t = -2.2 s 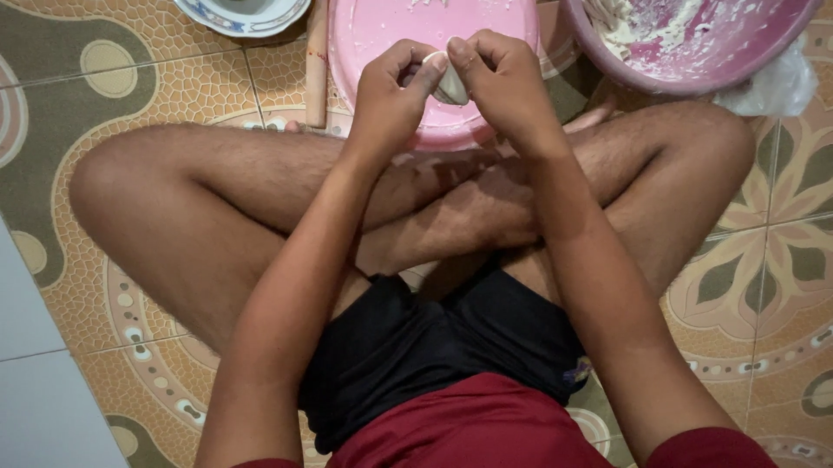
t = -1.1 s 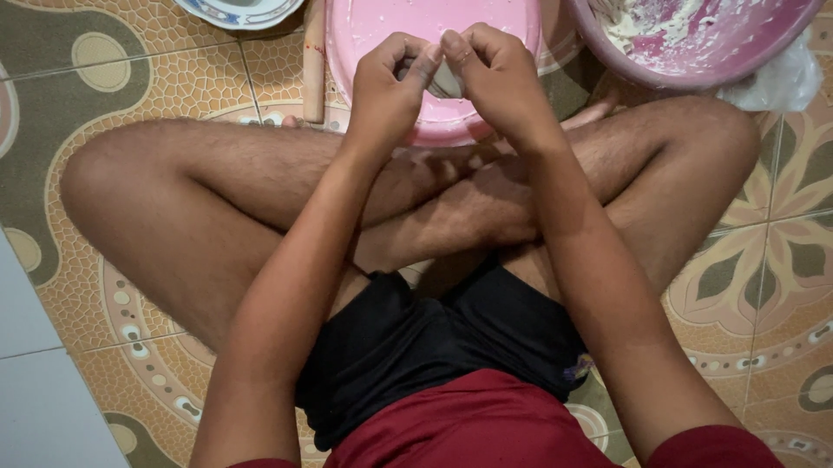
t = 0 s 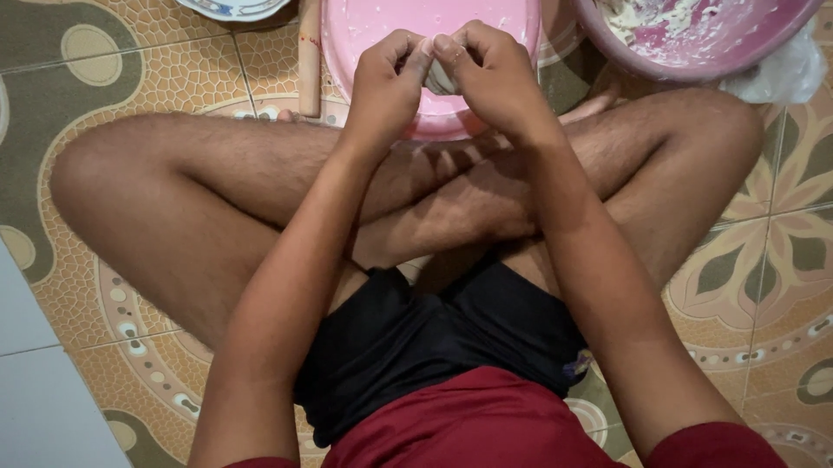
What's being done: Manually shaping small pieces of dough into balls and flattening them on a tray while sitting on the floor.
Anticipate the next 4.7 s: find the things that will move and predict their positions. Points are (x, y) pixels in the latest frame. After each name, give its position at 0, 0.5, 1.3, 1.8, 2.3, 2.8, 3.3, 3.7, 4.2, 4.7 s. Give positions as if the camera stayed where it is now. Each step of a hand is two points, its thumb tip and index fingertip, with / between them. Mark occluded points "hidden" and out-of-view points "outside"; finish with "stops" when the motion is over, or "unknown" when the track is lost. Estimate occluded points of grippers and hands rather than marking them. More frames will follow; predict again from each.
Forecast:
small piece of white dough: (439, 70) (438, 72) (437, 78) (437, 80) (437, 82) (437, 83) (438, 81) (451, 55) (447, 47) (443, 37)
left hand: (430, 50)/(439, 58) (426, 55)/(436, 65) (421, 60)/(430, 69) (424, 63)/(431, 72) (425, 63)/(429, 75) (423, 65)/(429, 70) (426, 61)/(429, 72) (426, 39)/(431, 32) (442, 46)/(445, 50) (446, 56)/(447, 50)
right hand: (441, 46)/(453, 71) (434, 54)/(453, 76) (433, 57)/(451, 78) (435, 60)/(454, 78) (436, 60)/(454, 81) (439, 60)/(458, 81) (436, 56)/(454, 79) (454, 37)/(461, 52) (452, 27)/(452, 43) (447, 33)/(446, 35)

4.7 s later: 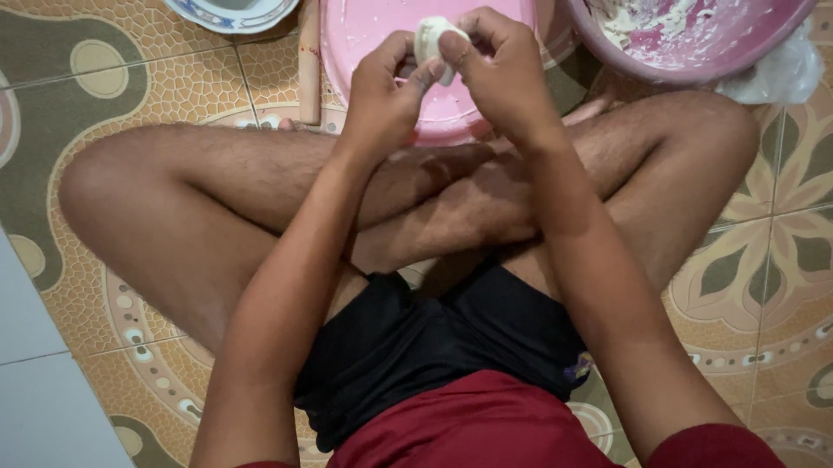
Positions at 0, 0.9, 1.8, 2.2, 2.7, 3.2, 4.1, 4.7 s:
small piece of white dough: (439, 47) (441, 41) (441, 42) (438, 38) (445, 31) (443, 40) (444, 49) (439, 51)
left hand: (442, 65)/(443, 59) (444, 64)/(439, 70) (445, 63)/(447, 53) (438, 57)/(441, 44) (432, 53)/(437, 50) (429, 51)/(433, 44) (438, 51)/(441, 44) (422, 55)/(430, 49)
right hand: (443, 43)/(442, 45) (445, 42)/(443, 50) (448, 25)/(454, 41) (444, 32)/(452, 47) (446, 29)/(445, 33) (449, 37)/(446, 27) (455, 38)/(456, 40) (451, 42)/(445, 43)

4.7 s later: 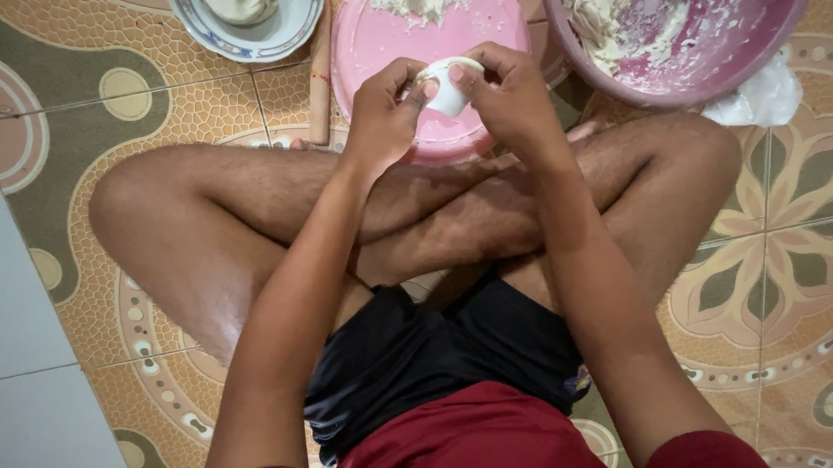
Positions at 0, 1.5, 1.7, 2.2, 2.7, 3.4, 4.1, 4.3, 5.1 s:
left hand: (431, 88)/(438, 83) (441, 91)/(444, 86) (450, 98)/(452, 82) (432, 84)/(440, 73) (431, 84)/(444, 76) (442, 102)/(446, 93) (452, 100)/(453, 87) (451, 95)/(455, 93) (446, 78)/(449, 69)
right hand: (458, 77)/(452, 78) (456, 79)/(453, 61) (463, 71)/(461, 76) (449, 90)/(446, 78) (455, 85)/(456, 83) (460, 80)/(454, 78) (463, 76)/(456, 78) (469, 68)/(462, 68) (461, 68)/(471, 77)

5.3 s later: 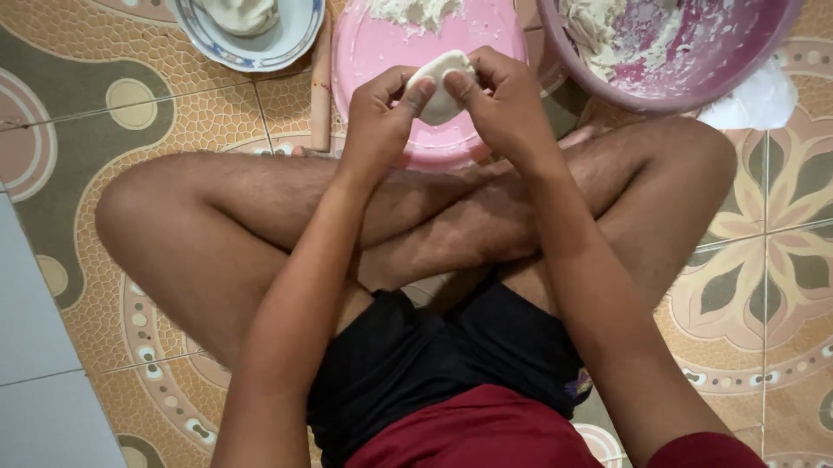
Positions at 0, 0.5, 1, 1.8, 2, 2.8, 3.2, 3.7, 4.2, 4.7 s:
small piece of white dough: (441, 86) (447, 94) (446, 86) (435, 98) (440, 92) (437, 83) (445, 84) (445, 88) (445, 93) (443, 104)
left hand: (431, 85)/(437, 83) (437, 99)/(441, 88) (436, 99)/(441, 84) (430, 98)/(438, 86) (433, 85)/(432, 66) (430, 95)/(439, 82) (444, 104)/(447, 94) (437, 100)/(440, 87) (442, 110)/(447, 98) (449, 116)/(447, 116)
right hand: (449, 81)/(453, 86) (459, 94)/(456, 91) (460, 87)/(452, 71) (456, 95)/(449, 103) (457, 92)/(463, 100) (452, 86)/(449, 96) (454, 88)/(447, 83) (453, 90)/(447, 82) (462, 76)/(453, 87) (450, 97)/(451, 98)

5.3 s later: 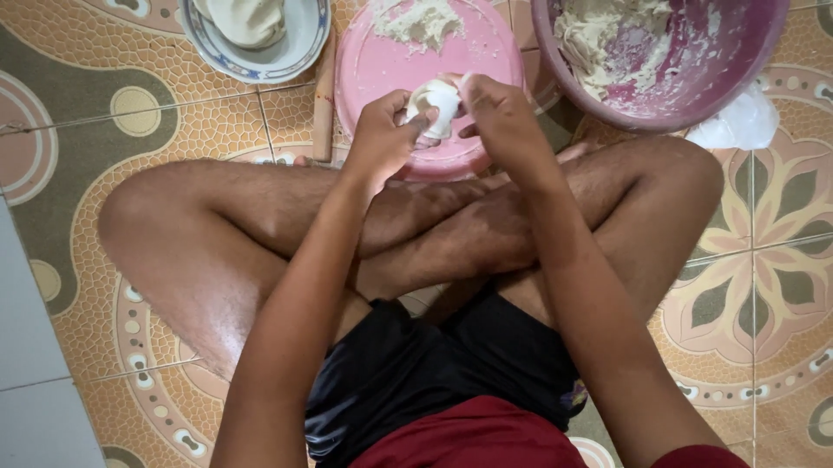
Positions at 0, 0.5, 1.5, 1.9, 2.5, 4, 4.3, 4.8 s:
small piece of white dough: (433, 108) (436, 111) (442, 102) (442, 91) (433, 99) (445, 90) (444, 91) (442, 98)
left hand: (431, 120)/(431, 106) (427, 101)/(438, 102) (431, 104)/(438, 90) (437, 109)/(444, 104) (434, 116)/(437, 115) (446, 121)/(448, 98) (444, 124)/(448, 97) (438, 115)/(443, 103)
right hand: (468, 87)/(444, 86) (446, 116)/(445, 78) (456, 104)/(452, 113) (456, 94)/(449, 113) (454, 107)/(449, 113) (454, 88)/(449, 90) (451, 90)/(441, 85) (447, 98)/(443, 91)

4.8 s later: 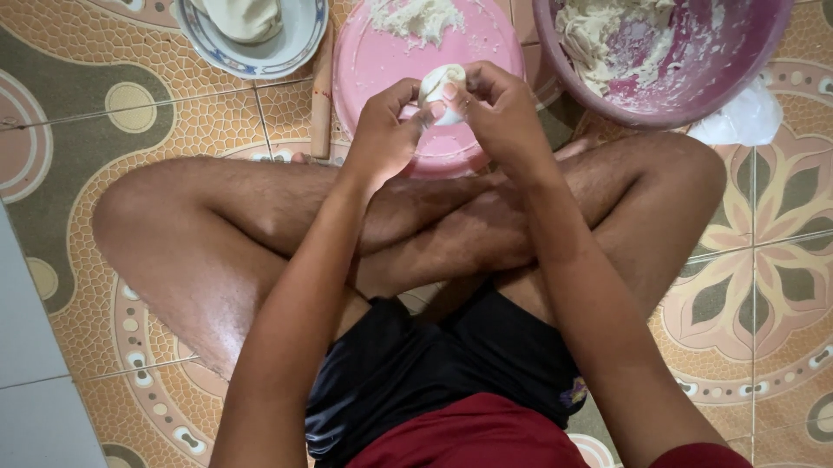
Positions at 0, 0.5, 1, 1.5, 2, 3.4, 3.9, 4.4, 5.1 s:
small piece of white dough: (442, 94) (438, 93) (436, 99) (438, 96) (441, 100) (440, 110) (438, 101) (435, 103) (428, 84)
left hand: (439, 111)/(443, 99) (438, 106)/(441, 92) (437, 105)/(441, 90) (426, 94)/(432, 80) (429, 102)/(437, 88) (411, 98)/(439, 102) (434, 99)/(442, 96) (429, 102)/(439, 92) (437, 102)/(433, 86)
right hand: (448, 94)/(443, 87) (459, 90)/(457, 102) (453, 97)/(451, 101) (452, 95)/(447, 97) (452, 91)/(447, 93) (453, 112)/(447, 84) (457, 95)/(445, 81) (450, 112)/(444, 116) (456, 99)/(440, 95)

